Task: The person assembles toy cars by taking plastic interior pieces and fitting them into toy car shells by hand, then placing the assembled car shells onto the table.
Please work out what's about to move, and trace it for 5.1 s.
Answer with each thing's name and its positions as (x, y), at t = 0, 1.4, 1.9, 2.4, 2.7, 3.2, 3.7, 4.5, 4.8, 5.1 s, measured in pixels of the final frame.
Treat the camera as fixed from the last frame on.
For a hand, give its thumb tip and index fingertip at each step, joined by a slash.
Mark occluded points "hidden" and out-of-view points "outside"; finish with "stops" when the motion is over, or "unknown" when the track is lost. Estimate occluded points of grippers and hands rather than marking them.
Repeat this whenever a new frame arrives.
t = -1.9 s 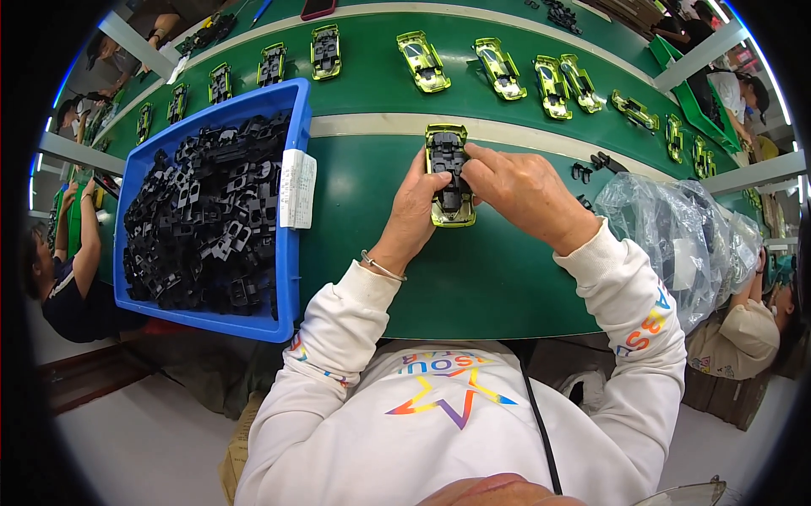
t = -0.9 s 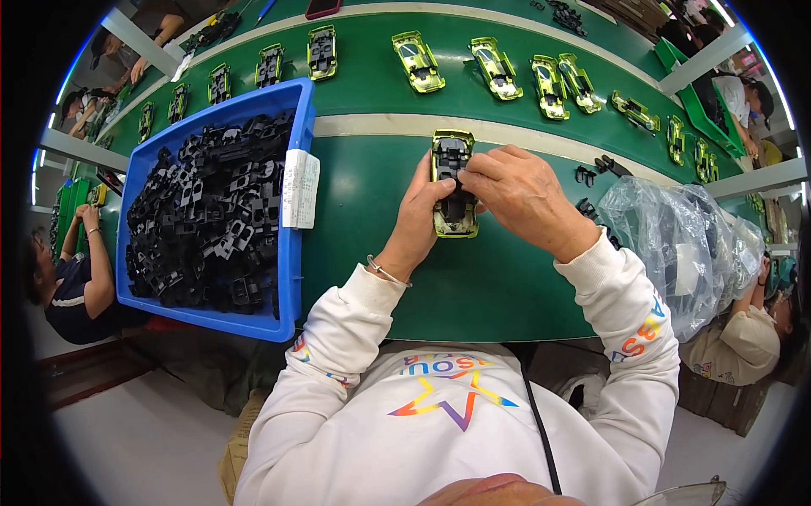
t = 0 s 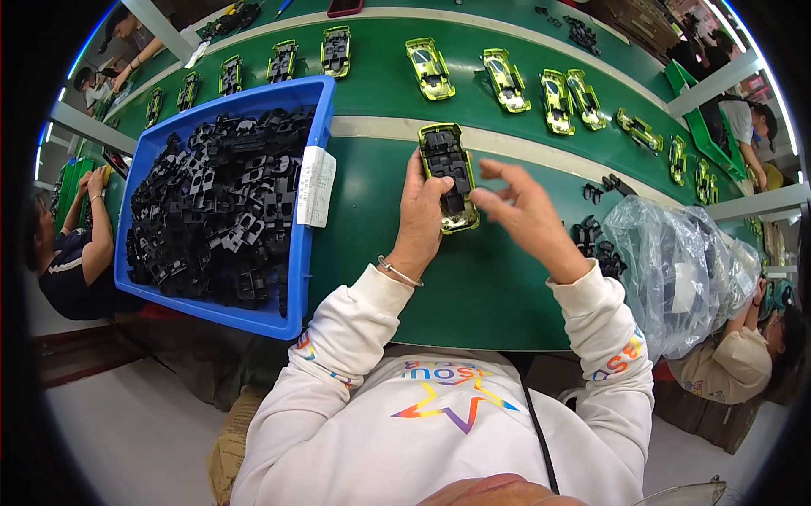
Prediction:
lime green toy car shell with black interior: (449, 177) (339, 58) stops
lime green toy car shell: (430, 68) (425, 85) (421, 183) (420, 176) (419, 171) (435, 177) (425, 175) stops
black plastic car interior piece: hidden hidden hidden (269, 162) (376, 123) (436, 175) (426, 164) stops
left hand: (447, 179)/(441, 140) (400, 147)/(394, 137) (393, 146)/(414, 132) (440, 165)/(456, 144) (394, 144)/(421, 136) (404, 147)/(439, 139) (395, 147)/(436, 134) stops
right hand: (478, 192)/(480, 167) (449, 94)/(458, 76) (311, 164)/(304, 140) (276, 163)/(269, 153) (391, 116)/(369, 104) (465, 213)/(449, 176) (441, 203)/(443, 171) (446, 203)/(444, 168) (455, 195)/(451, 158) (447, 203)/(441, 168)

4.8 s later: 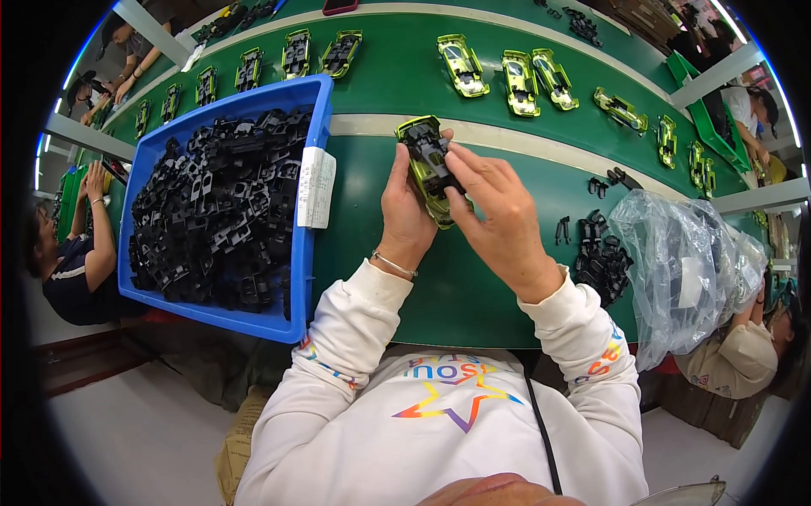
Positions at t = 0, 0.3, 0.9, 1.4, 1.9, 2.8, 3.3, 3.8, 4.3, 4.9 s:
lime green toy car shell: (430, 171) (426, 170) (427, 170) (460, 189) (472, 197) (454, 186) (453, 186) (454, 180) (457, 180) (463, 185)
black plastic car interior piece: (430, 159) (424, 158) (423, 156) (459, 176) (470, 186) (453, 175) (452, 176) (451, 171) (453, 172) (460, 175)
small black plastic dashboard part: hidden hidden hidden hidden hidden (601, 188) (597, 182) (488, 168) (454, 170) (466, 194)
left hand: (393, 146)/(432, 128) (392, 147)/(432, 130) (412, 154)/(437, 132) (458, 175)/(461, 144) (471, 186)/(472, 153) (456, 164)/(458, 145) (454, 164)/(458, 146) (416, 146)/(455, 140) (437, 152)/(459, 143) (464, 194)/(450, 136)
right hand: (457, 192)/(452, 155) (449, 200)/(441, 165) (444, 208)/(441, 174) (463, 129)/(462, 130) (462, 147)/(455, 150) (580, 225)/(582, 211) (594, 187)/(595, 173) (484, 180)/(488, 158) (472, 185)/(462, 161) (477, 180)/(476, 169)

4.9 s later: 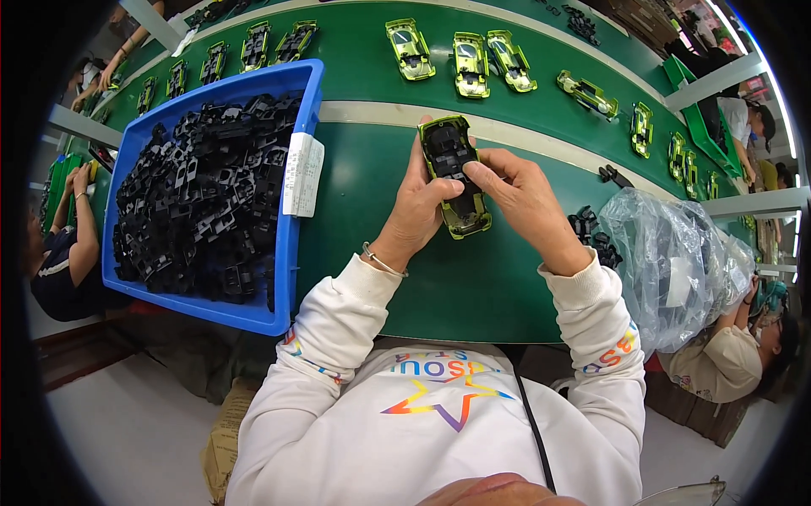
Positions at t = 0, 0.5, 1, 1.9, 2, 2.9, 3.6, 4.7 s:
lime green toy car shell: (455, 176) (457, 176) (394, 71) (307, 50) stops
lime green toy car shell: (409, 49) (409, 49) (409, 49) (399, 52) (402, 61) (421, 169) (424, 165) (424, 161)
black plastic car interior piece: (452, 166) (455, 165) (391, 65) (303, 47) stops
black plastic car interior piece: hidden hidden hidden hidden hidden (259, 169) (487, 194) (474, 154)
left hand: (455, 185)/(444, 126) (456, 183)/(452, 132) (417, 150)/(409, 129) (388, 145)/(389, 126) (375, 141)/(379, 125) (407, 156)/(433, 139) (420, 139)/(421, 127) (379, 134)/(419, 122)
right hand: (470, 171)/(469, 161) (465, 175)/(458, 167) (404, 64)/(403, 69) (389, 67)/(414, 28) (388, 74)/(416, 33) (272, 189)/(243, 151) (491, 216)/(487, 220) (475, 181)/(491, 151)

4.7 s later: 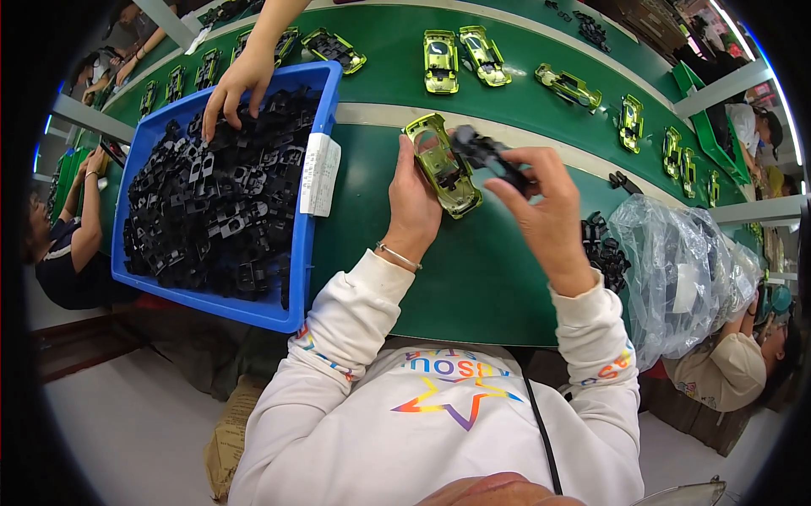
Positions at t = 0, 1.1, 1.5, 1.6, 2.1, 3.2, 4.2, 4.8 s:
lime green toy car shell: (442, 164) (428, 166) (428, 162) (429, 161) (431, 157) (468, 179) (469, 183) (456, 173)
black plastic car interior piece: (492, 159) (440, 153) (435, 153) (438, 152) (432, 148) (463, 170) (462, 174) (442, 163)
left hand: (398, 136)/(437, 126) (390, 144)/(427, 125) (392, 144)/(429, 125) (394, 144)/(426, 124) (390, 146)/(433, 126) (457, 164)/(458, 136) (468, 165)/(457, 135) (441, 146)/(446, 134)
right hand: (492, 185)/(509, 157) (439, 176)/(463, 157) (435, 181)/(456, 158) (438, 179)/(458, 157) (439, 185)/(450, 155) (470, 150)/(476, 132) (554, 176)/(547, 159) (602, 228)/(605, 215)

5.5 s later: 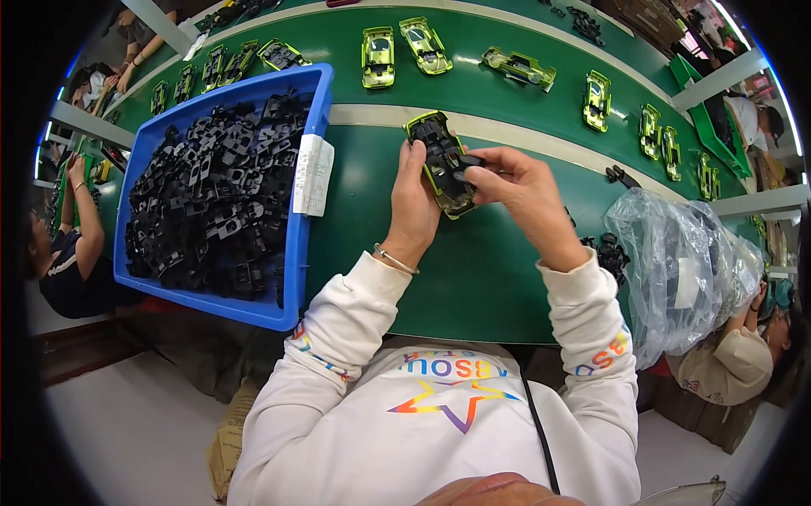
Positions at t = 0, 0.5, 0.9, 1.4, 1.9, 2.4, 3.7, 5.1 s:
lime green toy car shell: (442, 164) (431, 155) (442, 155) (447, 163) (443, 158) (440, 41) (400, 38) (400, 38)
lime green toy car shell: (378, 57) (378, 57) (378, 57) (378, 57) (378, 57) (378, 57) (451, 134) (407, 170)
lime green toy car shell: (426, 46) (426, 46) (426, 46) (426, 46) (426, 46) (426, 46) (476, 193) (495, 185)
black plastic car interior piece: (440, 154) (428, 146) (437, 144) (443, 151) (438, 148) (437, 37) (401, 36) (401, 36)
small black plastic dashboard part: (470, 162) (457, 161) (459, 165) (455, 173) (454, 168) hidden hidden hidden
left hand: (413, 141)/(437, 129) (408, 142)/(433, 124) (443, 163)/(442, 124) (450, 172)/(445, 125) (443, 160)/(436, 125) (426, 153)/(415, 133) (458, 151)/(460, 141) (377, 136)/(411, 131)
right hand: (474, 175)/(470, 156) (454, 158)/(462, 151) (463, 154)/(463, 151) (469, 158)/(468, 154) (459, 147)/(457, 147) (458, 39)/(467, 39) (481, 148)/(484, 137) (445, 164)/(444, 140)

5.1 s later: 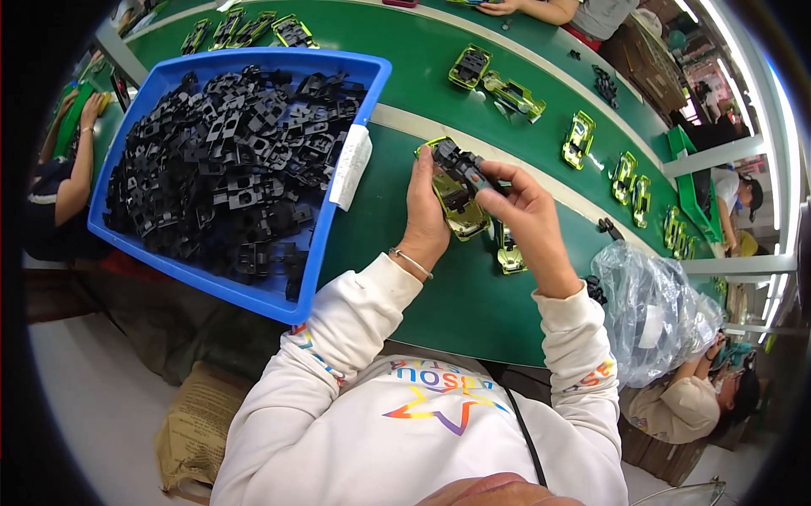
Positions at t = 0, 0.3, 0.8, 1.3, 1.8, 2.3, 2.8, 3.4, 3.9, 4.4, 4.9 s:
black plastic car interior piece: (464, 170) (471, 185) (463, 188) (456, 182) (456, 182) (457, 185) (465, 183) (455, 173) (463, 187) (463, 179) (468, 178)
left hand: (418, 149)/(449, 152) (411, 151)/(460, 156) (411, 153)/(462, 158) (411, 155)/(466, 165) (414, 156)/(465, 166) (418, 157)/(465, 169) (423, 155)/(478, 168) (437, 162)/(465, 163) (477, 179)/(474, 160) (479, 178)/(469, 148) (480, 174)/(469, 149)
right hand: (481, 191)/(482, 169) (477, 221)/(490, 187) (465, 225)/(479, 194) (457, 221)/(473, 191) (465, 224)/(475, 189) (467, 228)/(470, 197) (487, 234)/(480, 193) (482, 224)/(473, 186) (561, 213)/(557, 196) (529, 266)/(531, 258) (518, 253)/(520, 236)

